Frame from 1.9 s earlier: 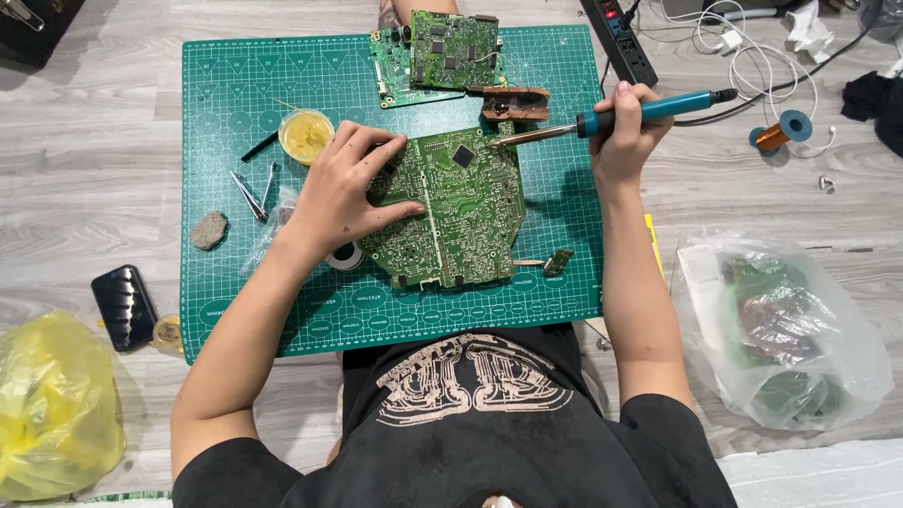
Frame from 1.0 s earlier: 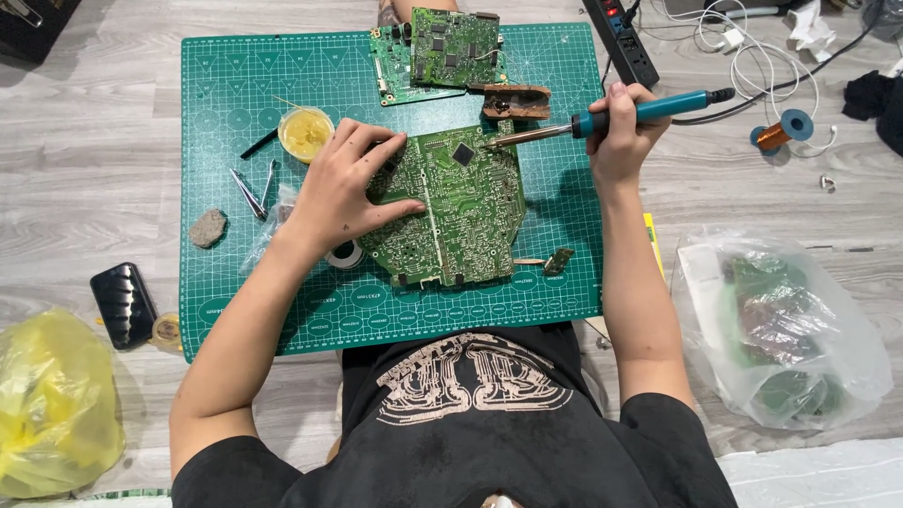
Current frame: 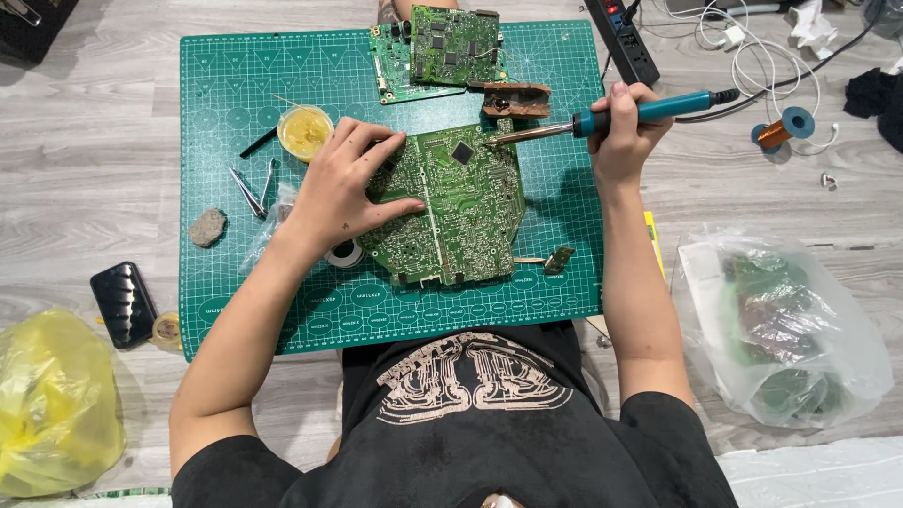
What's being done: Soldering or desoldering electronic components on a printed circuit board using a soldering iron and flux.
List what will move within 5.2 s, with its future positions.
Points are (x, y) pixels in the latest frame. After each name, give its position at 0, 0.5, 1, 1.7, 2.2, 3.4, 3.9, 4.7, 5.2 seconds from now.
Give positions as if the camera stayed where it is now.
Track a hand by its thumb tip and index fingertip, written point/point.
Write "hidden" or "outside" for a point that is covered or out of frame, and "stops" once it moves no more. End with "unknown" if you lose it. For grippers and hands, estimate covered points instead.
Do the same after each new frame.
teal-handled soldering iron: (595, 121) (594, 122) (592, 124) (588, 126) (599, 121) (599, 123) (602, 120) (605, 122) (617, 117)
right hand: (621, 86)/(609, 111) (618, 89)/(609, 111) (618, 90)/(606, 113) (611, 93)/(601, 115) (626, 87)/(614, 111) (630, 86)/(613, 113) (634, 84)/(610, 112) (638, 83)/(614, 111) (651, 82)/(632, 103)

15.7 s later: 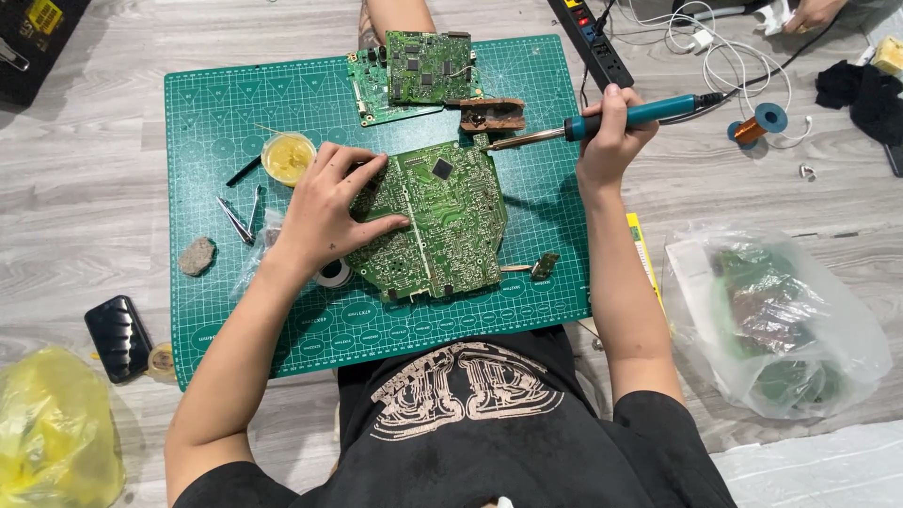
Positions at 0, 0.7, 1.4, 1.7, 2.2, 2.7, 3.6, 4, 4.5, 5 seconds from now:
teal-handled soldering iron: (587, 126) (587, 125) (588, 124) (587, 125) (587, 125) (584, 129) (538, 141) stops
right hand: (615, 90)/(601, 117) (617, 91)/(601, 116) (617, 90)/(602, 113) (615, 90)/(602, 113) (615, 91)/(600, 116) (609, 95)/(600, 117) (538, 122)/(535, 140) (533, 126)/(529, 137) stops

